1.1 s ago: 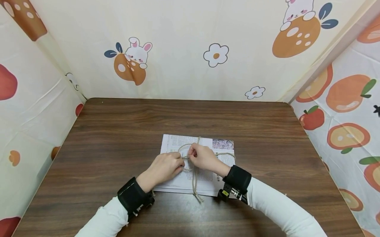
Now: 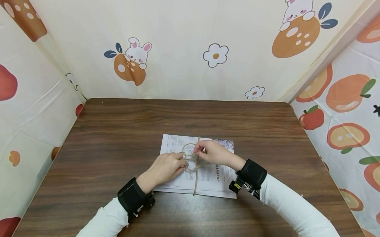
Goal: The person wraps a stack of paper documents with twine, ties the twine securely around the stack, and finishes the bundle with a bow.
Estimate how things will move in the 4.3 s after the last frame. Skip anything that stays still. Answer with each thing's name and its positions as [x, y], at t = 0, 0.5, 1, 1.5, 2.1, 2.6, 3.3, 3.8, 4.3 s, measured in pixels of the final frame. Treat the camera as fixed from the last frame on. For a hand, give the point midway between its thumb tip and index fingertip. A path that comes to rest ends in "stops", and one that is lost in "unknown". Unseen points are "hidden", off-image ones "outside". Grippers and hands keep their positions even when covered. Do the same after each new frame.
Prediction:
left hand: [185, 169] [186, 168] [181, 158] [179, 157] [171, 160] [158, 163] [150, 166] [157, 163] [184, 158]
right hand: [197, 154] [198, 155] [199, 153] [202, 151] [212, 148] [224, 146] [239, 147] [231, 150] [213, 156]

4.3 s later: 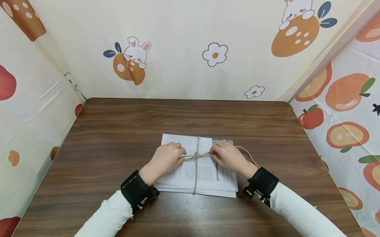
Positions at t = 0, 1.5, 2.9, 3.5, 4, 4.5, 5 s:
right hand: [212, 155] [221, 153] [214, 158] [206, 155] [204, 157] [206, 156] [213, 148]

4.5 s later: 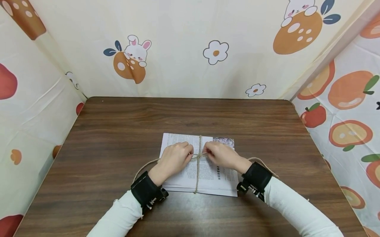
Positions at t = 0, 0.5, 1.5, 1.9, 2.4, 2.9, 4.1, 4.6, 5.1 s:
right hand: [207, 155] [213, 147] [203, 140] [193, 140] [184, 139] [179, 144] [197, 147] [199, 158] [200, 158]

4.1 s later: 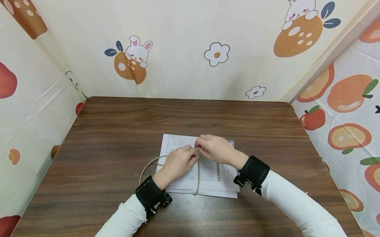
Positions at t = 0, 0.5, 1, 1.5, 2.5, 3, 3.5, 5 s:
left hand: [196, 158] [196, 159] [195, 159] [194, 162] [193, 161] [195, 158] [201, 138] [195, 130]
right hand: [198, 149] [199, 160] [200, 160] [197, 163] [200, 163] [204, 164] [204, 166] [202, 162]

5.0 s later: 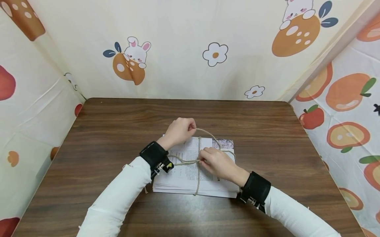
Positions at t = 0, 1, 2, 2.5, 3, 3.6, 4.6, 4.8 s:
left hand: [194, 130] [172, 170] [175, 218] [177, 196] [189, 162] [181, 149] [181, 170] [183, 171]
right hand: [201, 163] [201, 152] [201, 150] [202, 152] [203, 154] [206, 154] [199, 153] [198, 154]

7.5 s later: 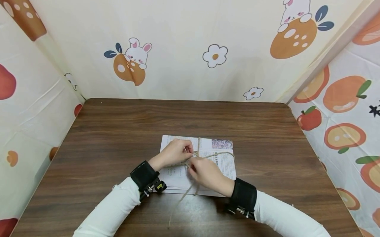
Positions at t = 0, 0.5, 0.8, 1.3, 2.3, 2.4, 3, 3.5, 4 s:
right hand: [191, 171] [206, 164] [209, 159] [209, 158] [209, 159] [210, 158] [210, 154] [207, 154] [204, 157]

